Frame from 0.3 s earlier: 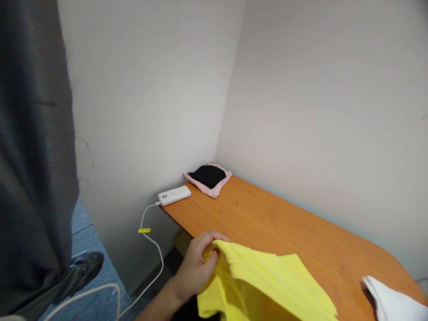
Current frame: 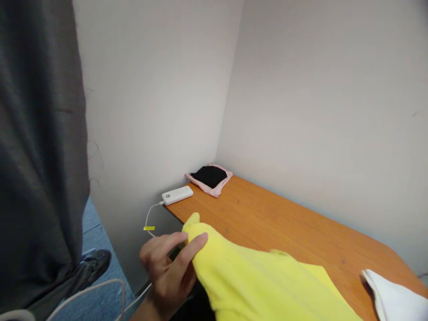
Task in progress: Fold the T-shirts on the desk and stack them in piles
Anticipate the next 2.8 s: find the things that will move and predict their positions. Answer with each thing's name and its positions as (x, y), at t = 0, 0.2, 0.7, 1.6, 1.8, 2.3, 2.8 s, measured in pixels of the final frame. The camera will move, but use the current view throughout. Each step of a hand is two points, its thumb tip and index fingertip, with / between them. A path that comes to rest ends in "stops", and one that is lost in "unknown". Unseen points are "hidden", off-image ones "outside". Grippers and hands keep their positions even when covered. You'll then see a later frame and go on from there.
yellow T-shirt: (267, 287) (280, 266) (296, 238) (264, 242) (264, 243) (267, 249) (267, 249)

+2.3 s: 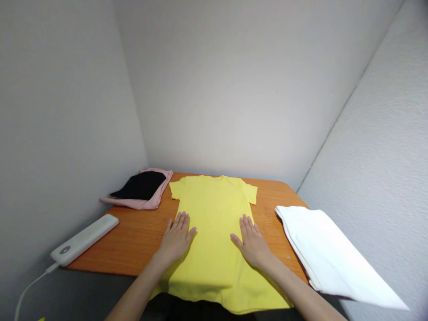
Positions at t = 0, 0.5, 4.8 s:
left hand: (193, 229)/(188, 217) (197, 237)/(191, 222) (170, 223)/(171, 230)
right hand: (232, 235)/(242, 219) (237, 252)/(248, 231) (194, 191)/(199, 182)

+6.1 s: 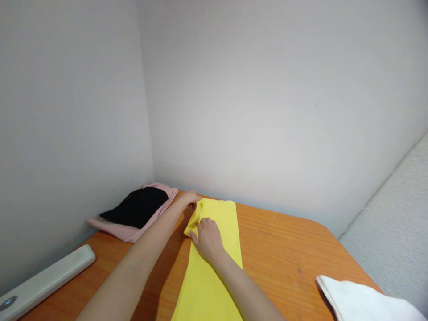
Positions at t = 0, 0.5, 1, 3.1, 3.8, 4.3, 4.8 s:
yellow T-shirt: (211, 263) (212, 271) (214, 270) outside (212, 313) outside outside
right hand: (191, 231)/(197, 226) (199, 240)/(198, 242) (200, 213)/(200, 208) outside (212, 313)/(227, 281) outside outside

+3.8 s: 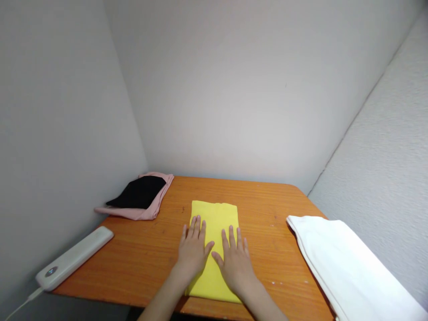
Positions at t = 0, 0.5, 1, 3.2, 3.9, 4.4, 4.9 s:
yellow T-shirt: (213, 248) (210, 267) (253, 289) (374, 304) stops
black T-shirt with heart print: (139, 192) (139, 192) (139, 192) (189, 217) (191, 271) outside hidden
left hand: (210, 240)/(205, 223) (191, 240)/(175, 234) (224, 247)/(210, 238) (173, 229)/(183, 221) (209, 281)/(212, 274) outside (82, 280)/(75, 251)
right hand: (214, 250)/(223, 231) (228, 297)/(232, 258) (291, 304)/(294, 304) (287, 259)/(278, 233) (220, 285)/(221, 270) outside (391, 275)/(367, 251)

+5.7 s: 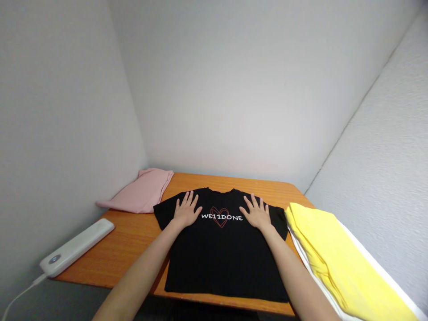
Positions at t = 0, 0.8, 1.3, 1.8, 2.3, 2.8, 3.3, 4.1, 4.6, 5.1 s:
black T-shirt with heart print: (222, 243) (222, 243) (224, 248) (209, 251) (204, 257) (207, 258) (206, 251) (204, 248) (209, 244) (207, 258)

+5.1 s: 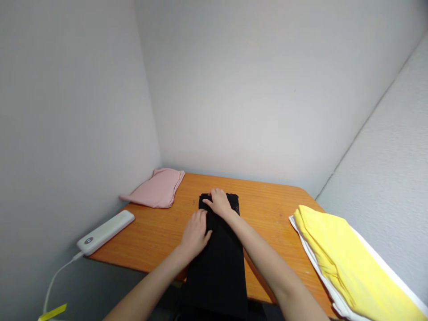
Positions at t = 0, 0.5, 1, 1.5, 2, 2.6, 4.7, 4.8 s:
black T-shirt with heart print: (218, 251) (217, 249) (218, 253) (226, 259) (227, 242) (226, 240) (343, 243) (343, 243)
pink T-shirt: (156, 189) (156, 189) (156, 189) (156, 189) (156, 189) (156, 189) (182, 209) (196, 223)
left hand: (209, 230)/(210, 214) (198, 236)/(207, 235) (192, 251)/(205, 237) (188, 279)/(214, 270) (203, 243)/(202, 253) (217, 227)/(208, 225) (199, 228)/(197, 229) (208, 252)/(208, 253)
right hand: (205, 199)/(210, 196) (204, 203)/(210, 197) (225, 232)/(225, 224) (270, 312)/(243, 279) (252, 250)/(251, 266) (247, 241)/(251, 244) unknown

